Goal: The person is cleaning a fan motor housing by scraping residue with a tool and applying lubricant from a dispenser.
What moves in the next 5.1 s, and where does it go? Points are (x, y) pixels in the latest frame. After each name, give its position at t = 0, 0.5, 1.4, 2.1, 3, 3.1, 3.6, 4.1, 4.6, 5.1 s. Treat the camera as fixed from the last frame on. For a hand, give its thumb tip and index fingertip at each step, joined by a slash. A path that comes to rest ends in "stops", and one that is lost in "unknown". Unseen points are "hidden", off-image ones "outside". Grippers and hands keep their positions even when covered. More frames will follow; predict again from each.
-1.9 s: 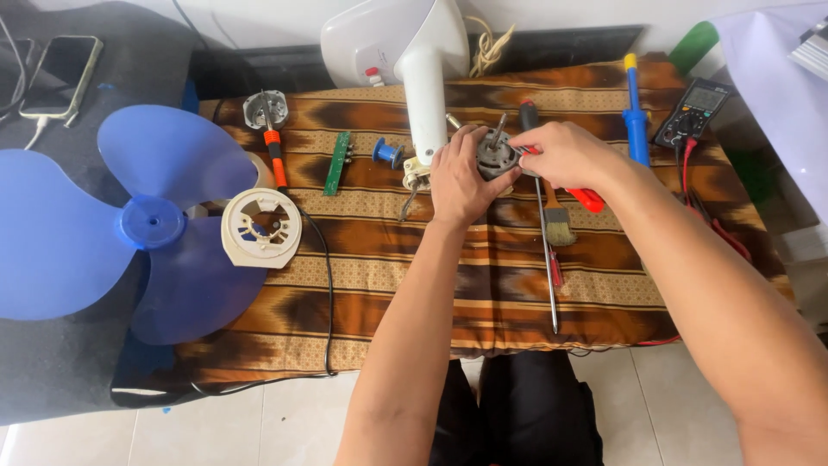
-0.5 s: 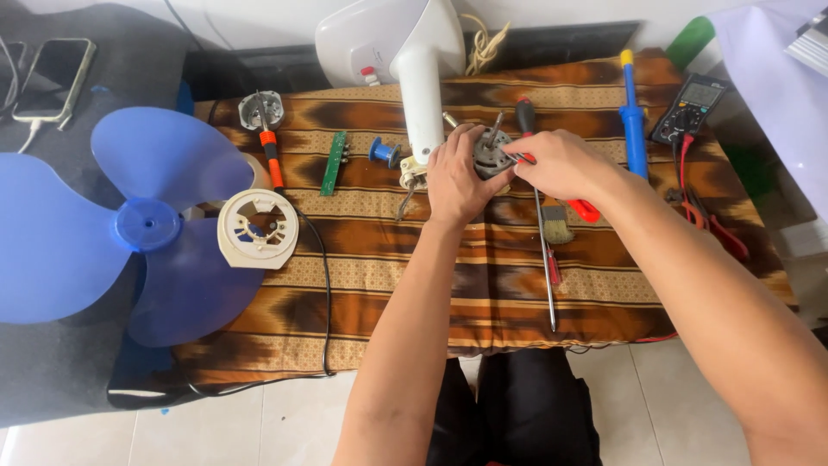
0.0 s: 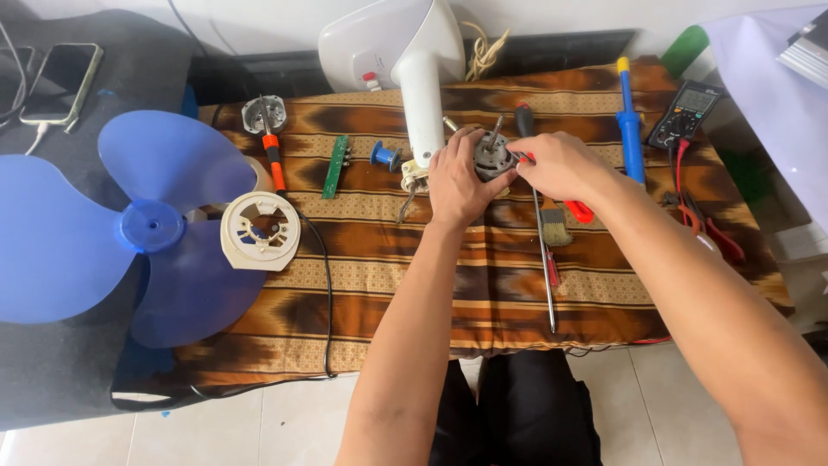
red utility knife: (554, 185) (549, 189) (553, 184) (555, 185) (583, 186) (578, 184) (605, 217) (609, 207) (627, 182) (622, 186)
orange-handled paintbrush: (551, 214) (551, 214) (551, 214) (551, 214) (551, 214) (551, 214) (597, 122) (554, 211) stops
right hand: (521, 165)/(509, 158) (519, 164)/(508, 154) (519, 165)/(506, 157) (512, 171)/(500, 157) (554, 194)/(553, 183) (547, 213)/(555, 204) (577, 123)/(572, 123) (587, 159)/(585, 177) (610, 191)/(619, 183) (609, 185)/(604, 193)

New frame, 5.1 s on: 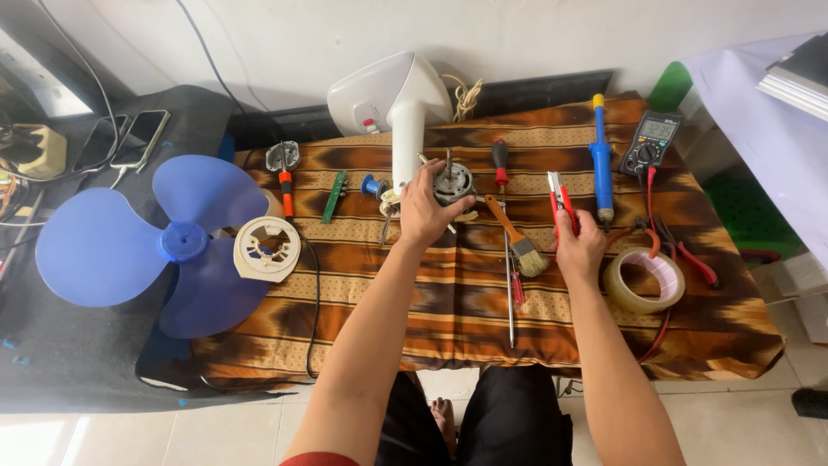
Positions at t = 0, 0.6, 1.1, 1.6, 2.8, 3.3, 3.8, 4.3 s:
red utility knife: (561, 210) (553, 192) (502, 133) (535, 144) (524, 134) (522, 140) (519, 142) (513, 143)
grey metal fan motor: (452, 184) (451, 181) (454, 175) (459, 165) stops
left hand: (473, 202)/(442, 164) (472, 202)/(442, 163) (475, 195)/(446, 156) (476, 187)/(453, 151) stops
right hand: (561, 211)/(560, 218) (556, 201)/(562, 196) (516, 139)/(515, 112) (510, 144)/(514, 131) (485, 151)/(492, 149) (483, 155)/(491, 151) (481, 155)/(493, 149) (475, 154)/(486, 149)

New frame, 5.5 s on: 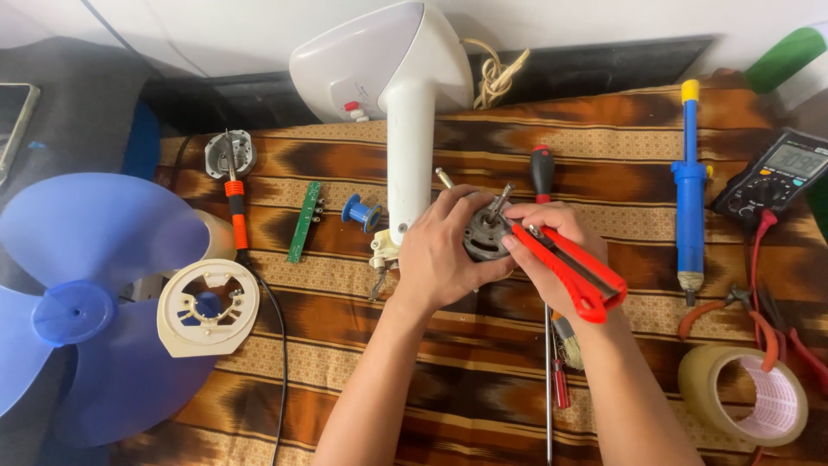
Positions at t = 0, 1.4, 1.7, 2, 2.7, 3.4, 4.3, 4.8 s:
red utility knife: (565, 267) (596, 189) (596, 191) (600, 194) (604, 194) (605, 194) (598, 188) (596, 187)
right hand: (507, 237)/(526, 225) (526, 208)/(536, 194) (529, 212)/(538, 198) (532, 211)/(542, 200) (539, 208)/(546, 197) (538, 205)/(547, 195) stops

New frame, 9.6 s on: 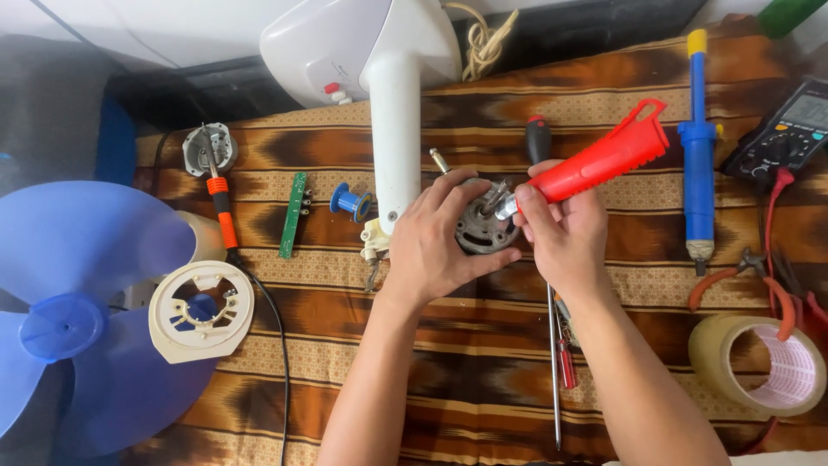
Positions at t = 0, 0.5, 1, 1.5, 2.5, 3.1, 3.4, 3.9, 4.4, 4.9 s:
red utility knife: (591, 164) (594, 162) (598, 165) (595, 164) (596, 167) (598, 166) (598, 163) (599, 171) (611, 171) (608, 175)
right hand: (518, 187)/(526, 174) (529, 186)/(534, 176) (527, 183)/(533, 173) (526, 184)/(531, 174) (525, 184)/(533, 173) (526, 184)/(531, 172) (529, 188)/(535, 175) (526, 189)/(535, 174) (537, 179)/(546, 169) (536, 183)/(543, 174)

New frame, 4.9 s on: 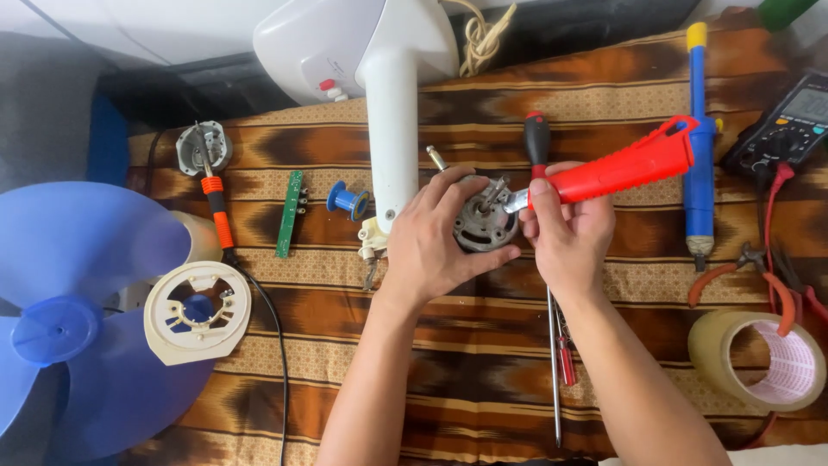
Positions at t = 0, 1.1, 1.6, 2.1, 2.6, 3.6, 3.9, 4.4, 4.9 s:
red utility knife: (609, 172) (612, 178) (614, 179) (614, 180) (599, 177) (603, 175) (603, 149) (563, 176) (563, 176)
orange-handled paintbrush: (561, 313) (561, 313) (561, 313) (561, 313) (561, 313) (561, 313) (561, 313) (559, 282) (564, 184)
left hand: (516, 256)/(486, 183) (515, 256)/(486, 184) (514, 256)/(485, 183) (515, 256)/(486, 183) (515, 256)/(486, 184) (516, 258)/(485, 183) (512, 255)/(483, 183) (507, 236)/(459, 161) (517, 236)/(465, 165)
right hand: (536, 180)/(543, 171) (537, 181)/(544, 175) (537, 181)/(546, 176) (537, 179)/(546, 173) (523, 188)/(532, 180) (527, 184)/(535, 175) (569, 173)/(579, 179) (521, 255)/(527, 221) (633, 162)/(596, 164)

